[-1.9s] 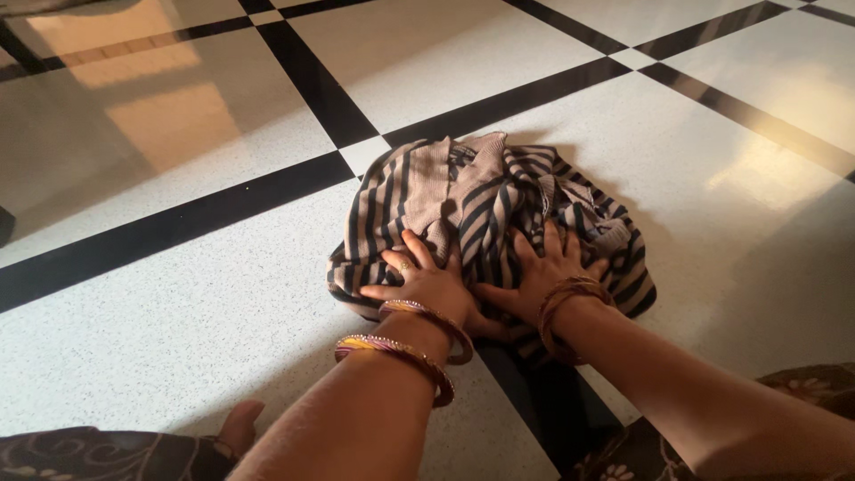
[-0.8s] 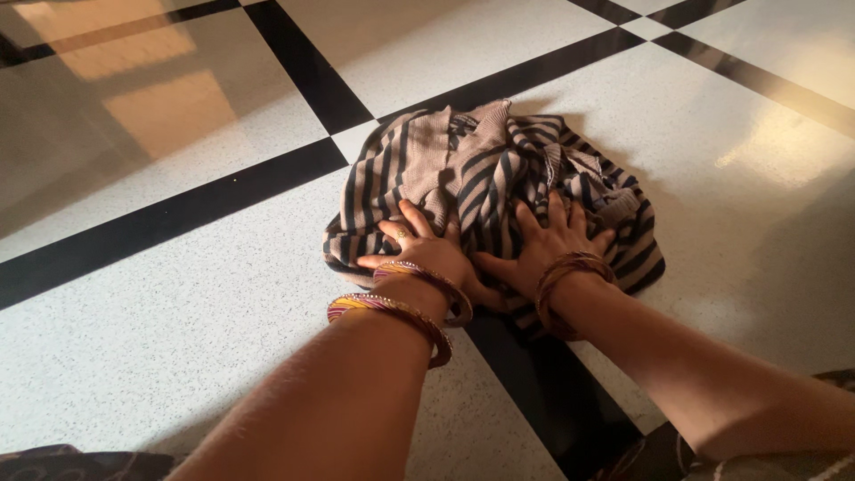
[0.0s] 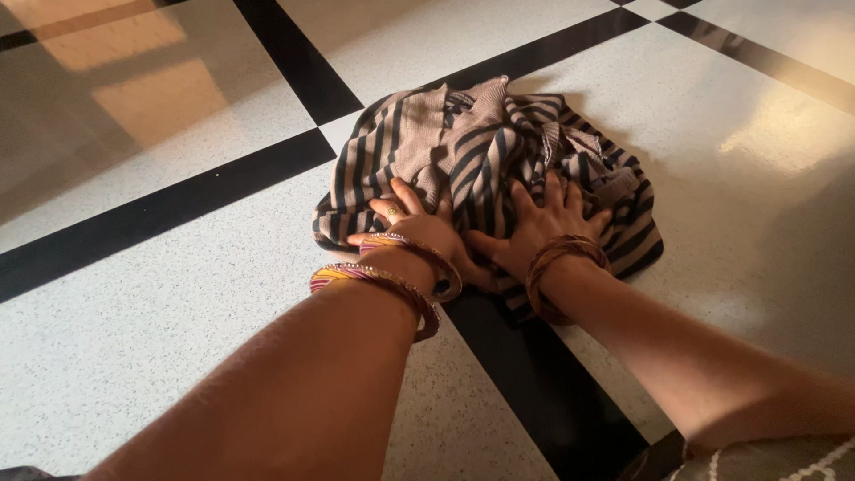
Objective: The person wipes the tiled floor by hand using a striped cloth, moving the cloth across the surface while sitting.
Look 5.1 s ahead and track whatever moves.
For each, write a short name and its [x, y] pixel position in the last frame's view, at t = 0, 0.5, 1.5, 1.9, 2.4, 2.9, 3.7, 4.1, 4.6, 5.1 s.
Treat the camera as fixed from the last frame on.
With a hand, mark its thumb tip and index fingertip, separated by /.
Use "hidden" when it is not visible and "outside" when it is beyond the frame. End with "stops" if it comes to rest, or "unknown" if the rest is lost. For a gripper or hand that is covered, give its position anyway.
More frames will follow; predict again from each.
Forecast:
beige and black striped cloth: [486, 182] [481, 180] [478, 172] [486, 164] [501, 104] hidden hidden hidden [178, 101] [221, 133]
left hand: [494, 295]/[447, 201] [493, 290]/[442, 194] [490, 273]/[438, 169] [480, 269]/[434, 182] [400, 4]/outside unknown
right hand: [468, 242]/[517, 184] [465, 231]/[513, 181] [468, 211]/[509, 170] [517, 239]/[501, 214] outside/[608, 79] unknown

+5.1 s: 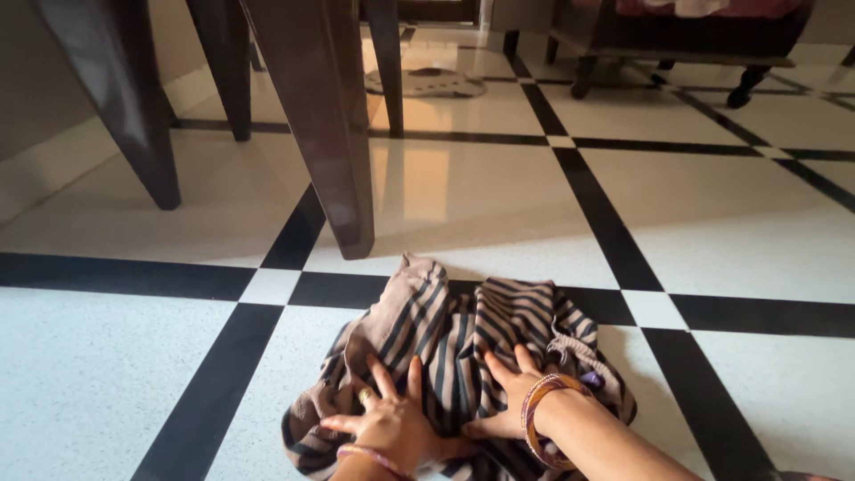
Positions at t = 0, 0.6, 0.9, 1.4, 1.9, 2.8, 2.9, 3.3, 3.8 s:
beige and black striped cloth: [457, 371] [462, 381] [462, 384] [457, 377] [459, 369] [452, 397] [454, 393] [452, 399] [459, 403]
left hand: [479, 451]/[411, 360] [482, 454]/[418, 358] [481, 459]/[415, 362] [477, 450]/[413, 354] [474, 447]/[413, 351] outside/[409, 380] outside/[409, 379] outside/[410, 393] outside/[416, 395]
right hand: [472, 439]/[489, 355] [463, 430]/[489, 351] [460, 432]/[492, 354] [458, 421]/[490, 345] [456, 419]/[492, 341] [456, 477]/[475, 376] [456, 473]/[473, 373] outside/[475, 381] [465, 478]/[487, 382]

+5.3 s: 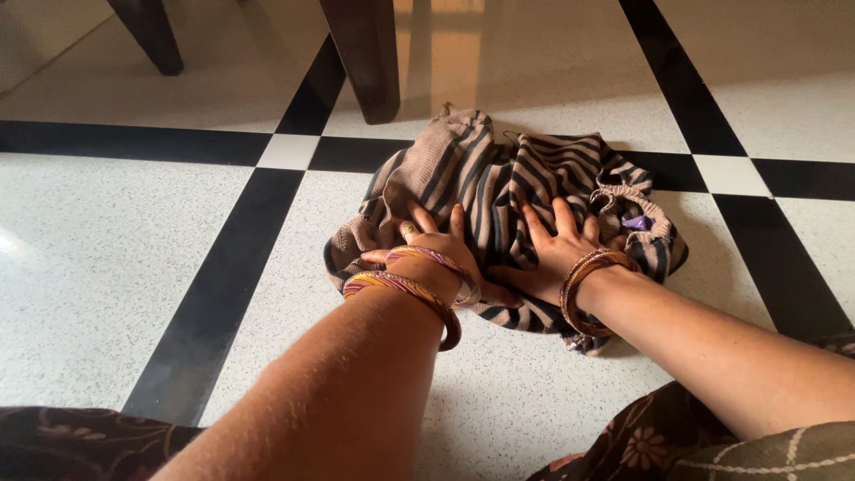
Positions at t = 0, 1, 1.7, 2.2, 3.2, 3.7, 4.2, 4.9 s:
beige and black striped cloth: [502, 224] [507, 216] [505, 204] [507, 190] [569, 129] outside hidden outside
left hand: [523, 310]/[454, 205] [515, 296]/[452, 195] [510, 279]/[451, 184] [502, 266]/[448, 166] [531, 121]/[473, 94] outside unknown
right hand: [486, 280]/[529, 203] [484, 268]/[531, 197] [478, 252]/[529, 187] [484, 238]/[532, 169] [610, 71]/[625, 81] outside unknown

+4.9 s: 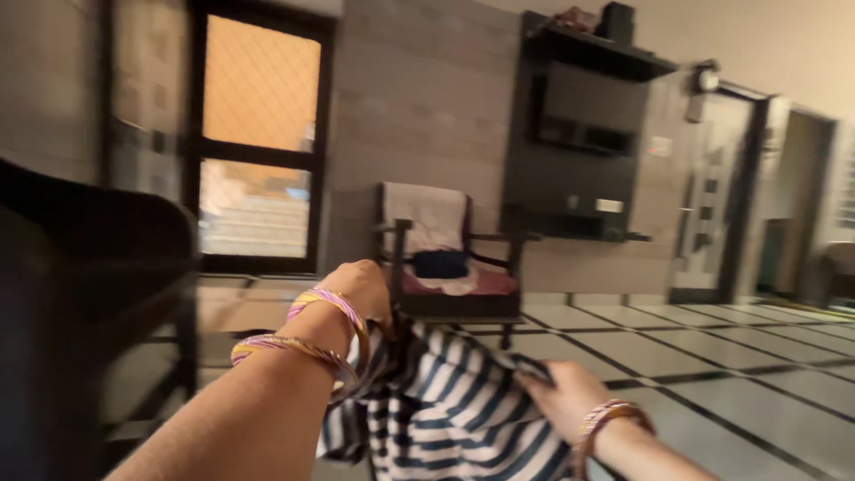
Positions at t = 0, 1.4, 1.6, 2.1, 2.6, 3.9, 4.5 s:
beige and black striped cloth: [452, 408] outside outside outside outside outside outside
left hand: [388, 335]/[374, 305] [430, 428]/[417, 394] [443, 452]/[429, 427] outside outside outside outside
right hand: [521, 373]/[529, 375] [545, 418]/[532, 401] [542, 427]/[541, 421] outside outside outside outside

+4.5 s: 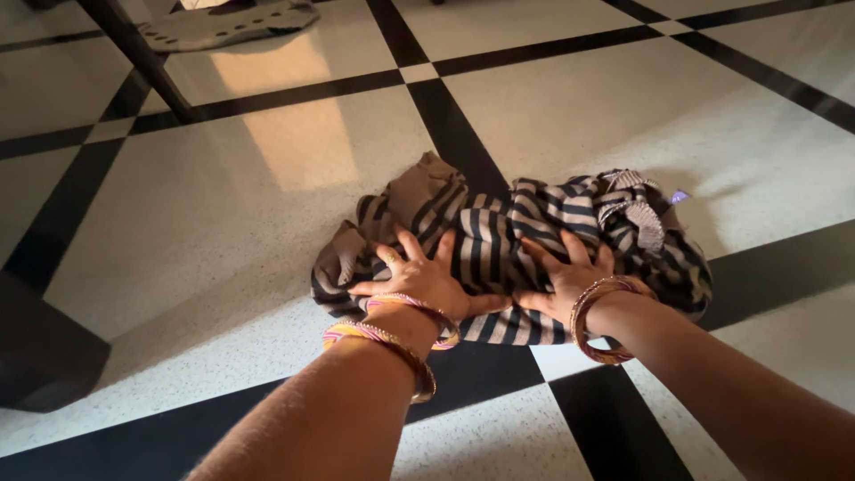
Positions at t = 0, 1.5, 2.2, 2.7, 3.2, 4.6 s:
beige and black striped cloth: [508, 254] [496, 248] [497, 226] [503, 233] [511, 238] [522, 237]
left hand: [511, 308]/[446, 233] [511, 333]/[452, 244] [510, 307]/[451, 225] [521, 306]/[461, 227] [526, 312]/[463, 230] [521, 315]/[463, 227]
right hand: [513, 302]/[519, 241] [533, 343]/[514, 240] [500, 278]/[514, 220] [500, 287]/[523, 223] [502, 289]/[527, 227] unknown

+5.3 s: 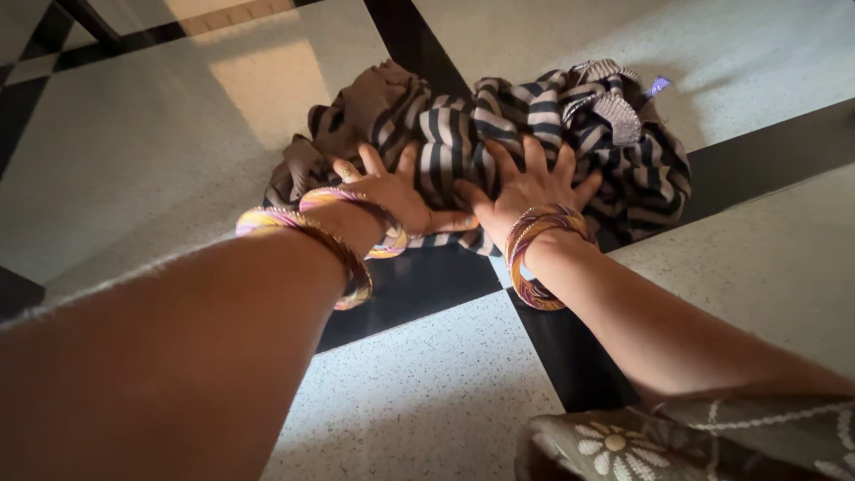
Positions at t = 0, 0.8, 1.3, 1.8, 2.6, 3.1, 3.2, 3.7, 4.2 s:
beige and black striped cloth: [481, 158] [449, 149] [435, 67] outside hidden outside outside outside outside
left hand: [474, 227]/[409, 145] [430, 215]/[414, 171] [321, 37]/[301, 16] unknown
right hand: [461, 194]/[491, 145] [466, 168]/[485, 175] outside/[502, 5] outside outside outside outside outside outside

